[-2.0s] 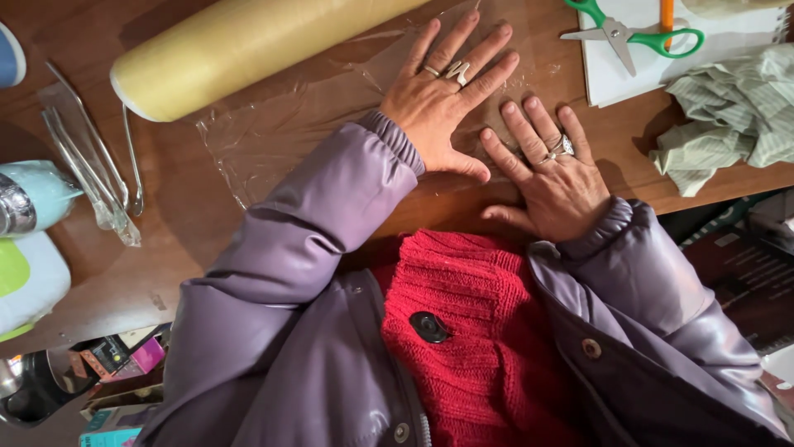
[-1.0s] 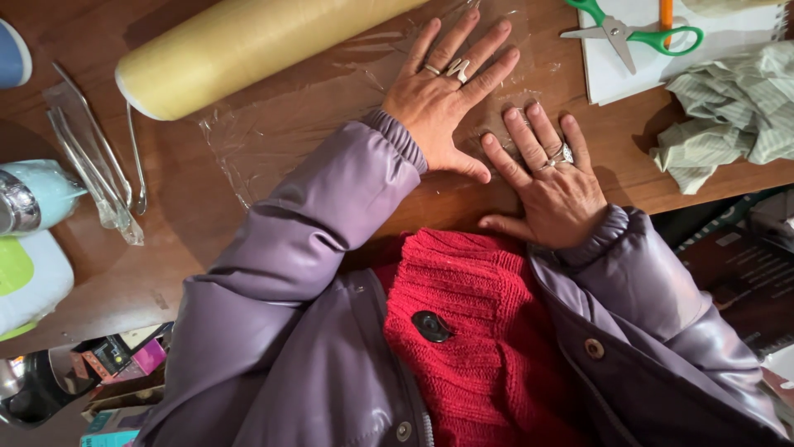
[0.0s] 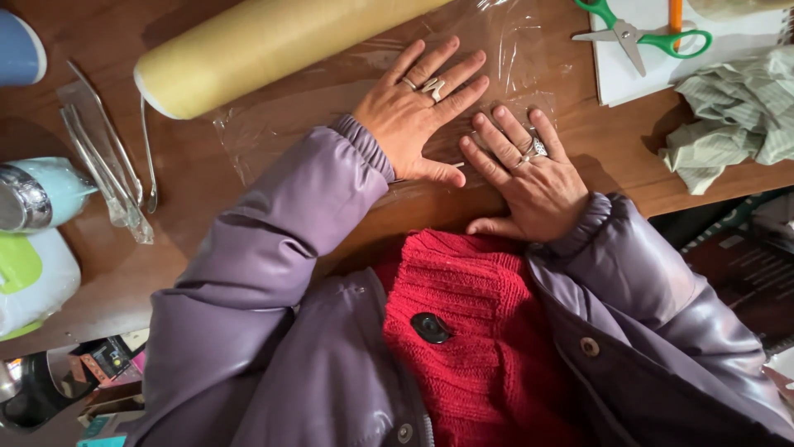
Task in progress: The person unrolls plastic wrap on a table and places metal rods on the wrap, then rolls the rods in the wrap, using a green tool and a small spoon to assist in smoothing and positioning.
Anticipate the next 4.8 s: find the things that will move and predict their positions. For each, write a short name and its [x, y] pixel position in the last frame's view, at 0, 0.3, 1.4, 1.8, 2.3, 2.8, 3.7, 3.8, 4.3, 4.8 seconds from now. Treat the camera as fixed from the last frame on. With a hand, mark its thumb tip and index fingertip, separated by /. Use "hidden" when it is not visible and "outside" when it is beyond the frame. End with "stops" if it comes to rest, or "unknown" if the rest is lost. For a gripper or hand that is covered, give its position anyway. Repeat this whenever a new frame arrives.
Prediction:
metal spoon straw: [458, 164] [458, 164] [458, 164] [458, 164] [458, 164] [382, 178] [211, 196] stops
left hand: [462, 183]/[483, 77] [464, 181]/[484, 75] [462, 181]/[483, 74] [460, 185]/[482, 74] [439, 186]/[445, 81] [379, 168]/[373, 169] [410, 171]/[411, 118] [447, 165]/[459, 102] [459, 170]/[478, 97] [457, 170]/[478, 95]
right hand: [466, 232]/[466, 138] [465, 233]/[466, 138] [460, 233]/[466, 140] [460, 235]/[467, 142] [467, 238]/[480, 139] [474, 234]/[490, 135] [459, 252]/[450, 166] [460, 251]/[452, 164] [453, 251]/[448, 164] [450, 249]/[448, 163]

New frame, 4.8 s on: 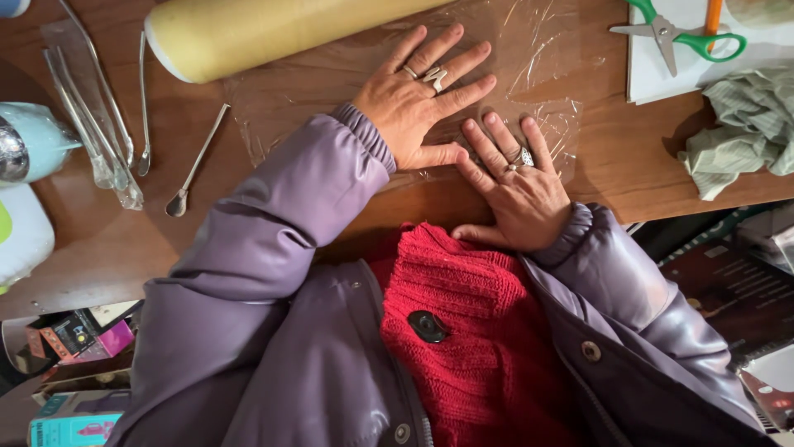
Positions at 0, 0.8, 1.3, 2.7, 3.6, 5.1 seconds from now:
green-handled scissors: [667, 31] [667, 31] [667, 31] [667, 31] [667, 31] [476, 142]
left hand: [463, 154]/[492, 77] [462, 156]/[493, 73] [455, 168]/[493, 69] [417, 180]/[443, 79] [418, 178]/[442, 75] [442, 168]/[422, 80]
right hand: [452, 235]/[456, 146] [450, 238]/[457, 147] [452, 244]/[457, 150] [427, 250]/[424, 155] [420, 255]/[421, 155] [501, 111]/[493, 110]

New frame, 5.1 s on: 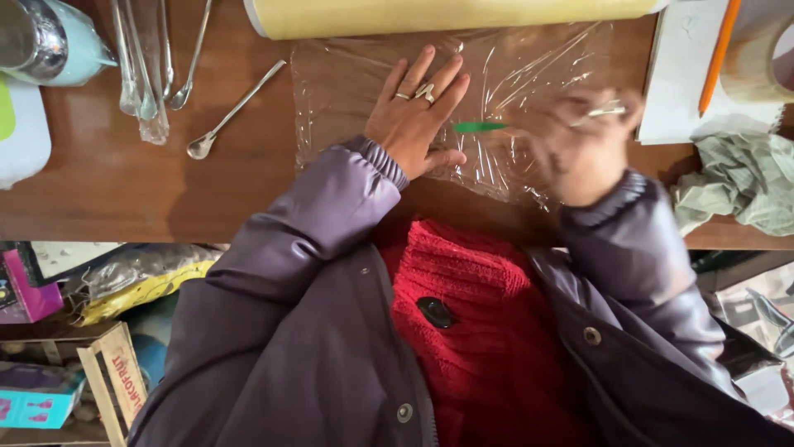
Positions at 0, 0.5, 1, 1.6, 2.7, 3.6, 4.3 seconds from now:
green-handled scissors: [511, 129] [491, 126] [499, 123] [539, 110] [607, 82] stops
left hand: [462, 160]/[464, 75] [464, 164]/[463, 71] [464, 164]/[463, 71] [464, 167]/[461, 74] [462, 227]/[487, 161] [447, 232]/[459, 162] [446, 235]/[460, 162]
right hand: [527, 115]/[521, 113] [507, 124]/[500, 120] [527, 123]/[516, 119] [559, 107]/[564, 122] [513, 143]/[488, 92] [492, 147]/[454, 98] [492, 141]/[452, 93]

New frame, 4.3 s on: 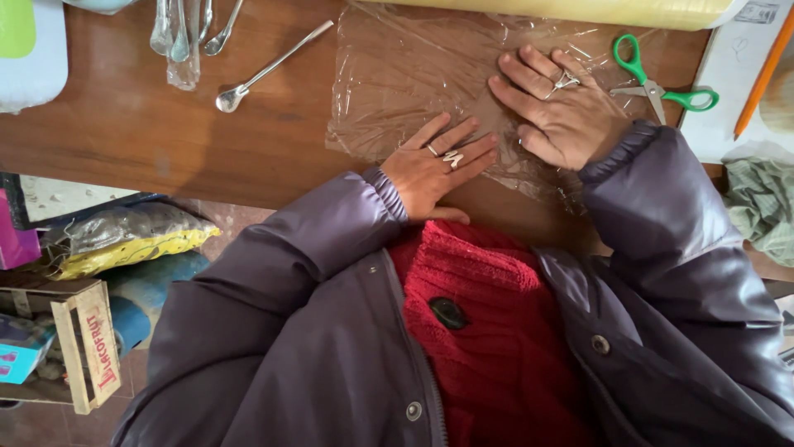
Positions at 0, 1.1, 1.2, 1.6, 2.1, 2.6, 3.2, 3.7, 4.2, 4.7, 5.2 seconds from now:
left hand: [467, 222]/[493, 150] [464, 216]/[480, 145] [463, 217]/[480, 145] [461, 218]/[481, 145] [462, 221]/[483, 147] [464, 221]/[483, 147] [437, 216]/[447, 144] [436, 217]/[447, 148] [413, 218]/[416, 144] [408, 225]/[418, 149] [402, 212]/[397, 123]
right hand: [529, 133]/[499, 78] [509, 143]/[470, 91] [508, 139]/[469, 89] [511, 134]/[469, 86] [502, 122]/[470, 75] [512, 129]/[469, 72] [480, 125]/[424, 70] [478, 111]/[421, 59] [458, 134]/[397, 88] [443, 120]/[377, 74] [433, 112]/[374, 79]

